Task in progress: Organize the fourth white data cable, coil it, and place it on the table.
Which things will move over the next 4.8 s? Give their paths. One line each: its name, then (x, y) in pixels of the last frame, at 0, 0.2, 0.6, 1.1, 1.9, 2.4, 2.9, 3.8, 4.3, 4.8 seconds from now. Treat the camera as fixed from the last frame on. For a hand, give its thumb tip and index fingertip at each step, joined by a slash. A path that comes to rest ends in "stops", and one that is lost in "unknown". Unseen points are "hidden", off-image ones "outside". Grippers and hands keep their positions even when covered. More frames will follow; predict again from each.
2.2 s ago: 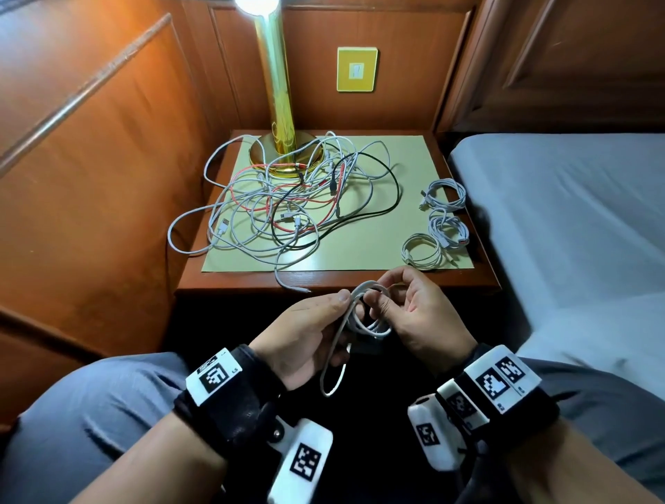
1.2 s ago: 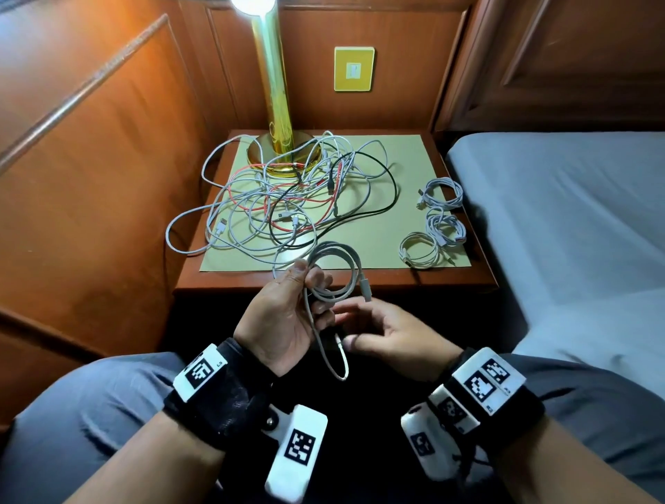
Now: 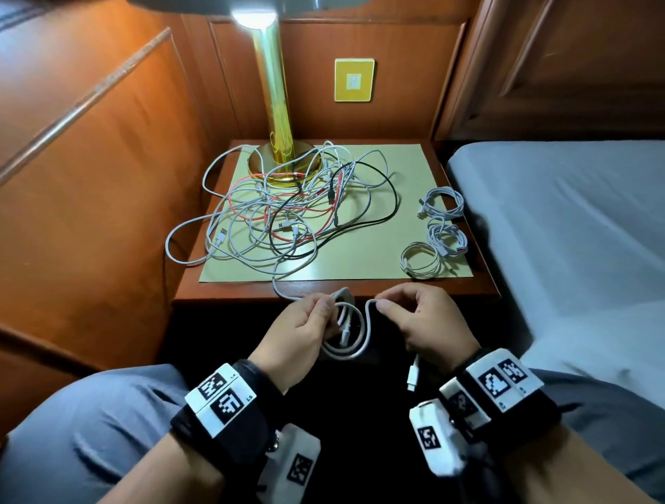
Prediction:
white data cable: (347, 327) (338, 320) (339, 307) (352, 321) (346, 313) (341, 317) (316, 301) (340, 314) (330, 305) (297, 284)
left hand: (334, 296)/(335, 325) (328, 295)/(326, 326) (332, 296)/(327, 326) (342, 311)/(345, 341) (348, 309)/(352, 335) (328, 295)/(321, 321) (298, 276)/(306, 299) (334, 300)/(341, 320) (323, 284)/(335, 296) (275, 264)/(275, 287)
right hand: (376, 301)/(376, 306) (395, 322)/(408, 332) (390, 297)/(399, 314) (377, 292)/(368, 310) (368, 305)/(358, 312) (390, 286)/(381, 299) (395, 285)/(396, 298) (379, 288)/(357, 288) (339, 335)/(339, 324) (338, 331)/(336, 320)

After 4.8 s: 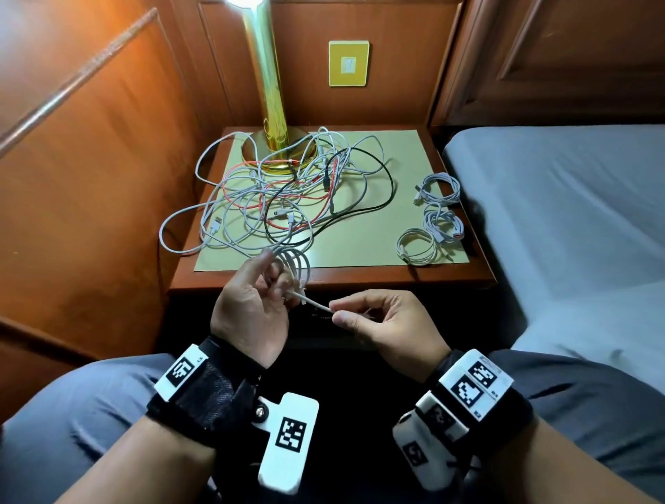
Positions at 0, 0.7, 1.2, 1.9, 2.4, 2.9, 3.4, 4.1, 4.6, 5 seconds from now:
white data cable: (293, 270) (323, 288) (338, 295) (347, 310) (327, 282) (348, 304) (349, 296) (357, 282) (359, 301) (357, 300)
left hand: (270, 251)/(270, 273) (304, 258)/(288, 288) (322, 265)/(322, 297) (332, 294)/(344, 296) (305, 274)/(310, 262) (334, 292)/(344, 281) (334, 292)/(340, 285) (342, 285)/(342, 268) (344, 283)/(342, 279) (338, 280)/(337, 279)
right hand: (335, 317)/(332, 306) (351, 280)/(330, 283) (350, 284)/(348, 301) (352, 301)/(353, 300) (372, 285)/(379, 268) (365, 284)/(353, 284) (358, 291)/(354, 262) (378, 274)/(360, 259) (363, 283)/(350, 274) (365, 286)/(351, 271)

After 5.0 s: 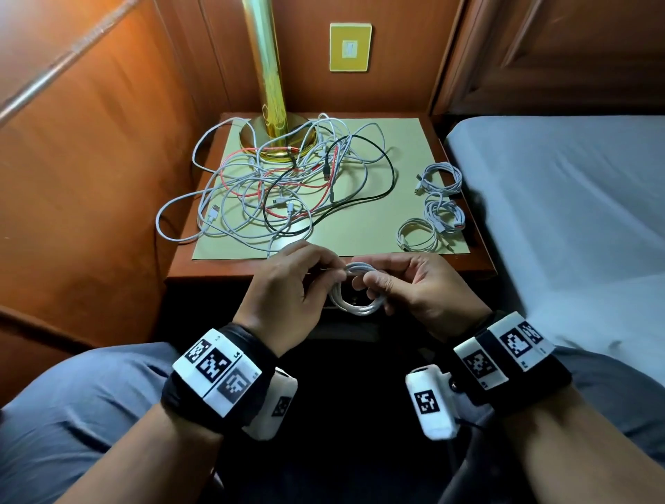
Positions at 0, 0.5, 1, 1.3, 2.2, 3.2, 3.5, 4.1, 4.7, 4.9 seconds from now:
white data cable: (357, 289) (356, 282) (357, 284) (356, 276) (349, 277) (354, 276) (357, 280) (352, 276) (432, 141) (429, 139)
left hand: (339, 269)/(338, 268) (325, 263)/(332, 261) (330, 266)/(325, 278) (327, 256)/(324, 267) (322, 260)/(333, 257) (332, 258)/(338, 256) (346, 273)/(342, 257) (344, 268)/(337, 251) (369, 185)/(367, 182) (371, 175)/(371, 177)
right hand: (366, 275)/(351, 260) (373, 277)/(355, 255) (371, 273)/(365, 259) (369, 266)/(364, 252) (359, 280)/(359, 248) (366, 272)/(365, 250) (367, 271)/(367, 252) (368, 270)/(367, 256) (448, 142)/(451, 136) (443, 133)/(446, 130)

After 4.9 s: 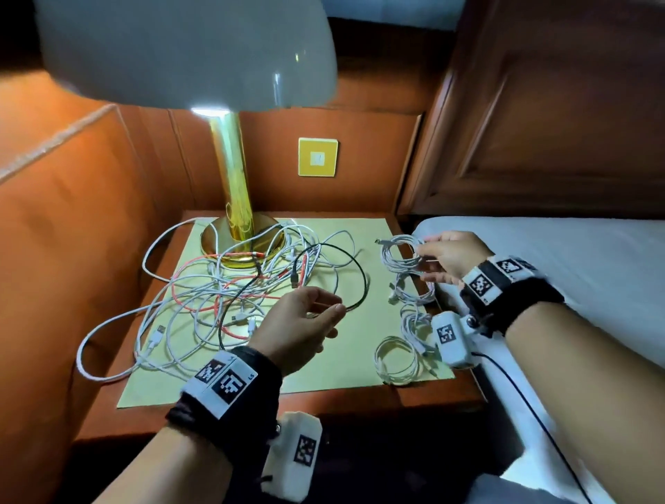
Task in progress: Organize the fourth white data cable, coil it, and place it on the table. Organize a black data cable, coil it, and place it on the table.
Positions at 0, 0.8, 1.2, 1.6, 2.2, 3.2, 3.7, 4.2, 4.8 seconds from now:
black data cable: (351, 306) (351, 306) (351, 306) (333, 262) (154, 204) hidden hidden hidden outside
white data cable: hidden hidden hidden hidden hidden hidden hidden outside (369, 466)
left hand: (344, 303)/(343, 303) (360, 303)/(359, 308) (353, 304)/(353, 309) (314, 301)/(311, 309) (230, 320)/(204, 271) (65, 129)/(82, 167) outside unknown
right hand: (414, 249)/(417, 247) (394, 247)/(403, 252) (381, 242)/(385, 245) (339, 249)/(347, 261) (178, 133)/(189, 147) unknown

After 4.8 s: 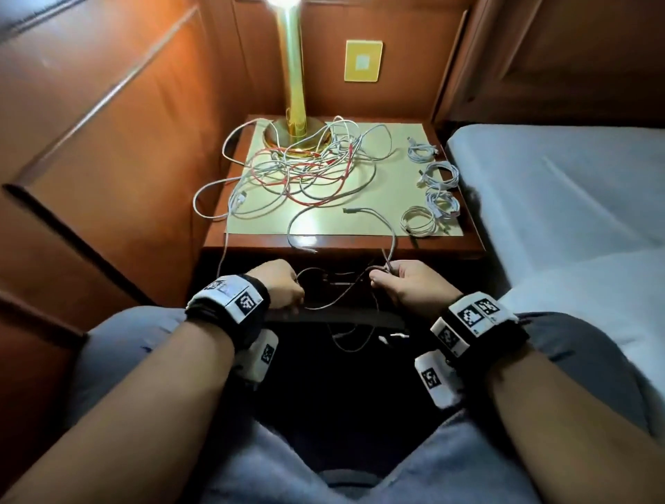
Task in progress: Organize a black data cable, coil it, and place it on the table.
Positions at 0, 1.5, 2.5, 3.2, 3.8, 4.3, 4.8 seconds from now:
black data cable: (341, 296) (418, 274) (401, 267) (358, 271) (361, 268) (387, 228) (377, 286)
white data cable: (391, 249) (323, 124) (253, 206) (240, 220) stops
left hand: (298, 297)/(296, 307) outside (296, 127)/(303, 136) (331, 262)/(329, 268) (322, 258)/(322, 274) (297, 240)/(301, 243) (362, 282)/(361, 284)
right hand: (371, 272)/(378, 292) (408, 290)/(414, 295) (392, 287)/(397, 289) (372, 289)/(373, 295) (391, 275)/(392, 298) (457, 246)/(451, 240) (382, 296)/(372, 304)

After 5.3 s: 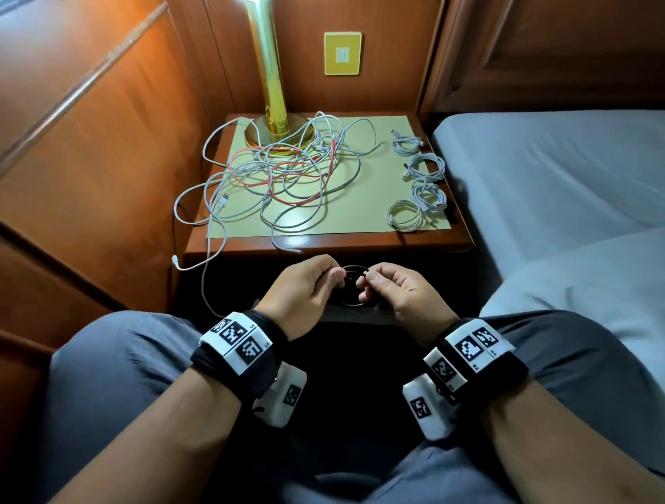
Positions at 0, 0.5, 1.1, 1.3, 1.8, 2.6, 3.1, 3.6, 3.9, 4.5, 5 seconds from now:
black data cable: (353, 283) (345, 286) (349, 282) (349, 282) (356, 278) (351, 289) (386, 223) (360, 276) (360, 283) (349, 292) (351, 291)
left hand: (340, 270)/(339, 285) (330, 264)/(328, 285) (329, 261)/(330, 278) (329, 261)/(331, 273) (339, 272)/(338, 287) (336, 269)/(335, 282) (281, 234)/(289, 235) (349, 275)/(350, 277) (344, 269)/(341, 265) (338, 265)/(332, 288) (339, 263)/(334, 281)
right hand: (365, 273)/(360, 289) (361, 286)/(356, 284) (362, 276)/(355, 291) (362, 279)/(354, 289) (371, 272)/(362, 270) (360, 276)/(349, 295) (438, 228)/(429, 234) (364, 282)/(356, 292) (368, 267)/(364, 288) (361, 277)/(357, 294) (365, 278)/(358, 295)

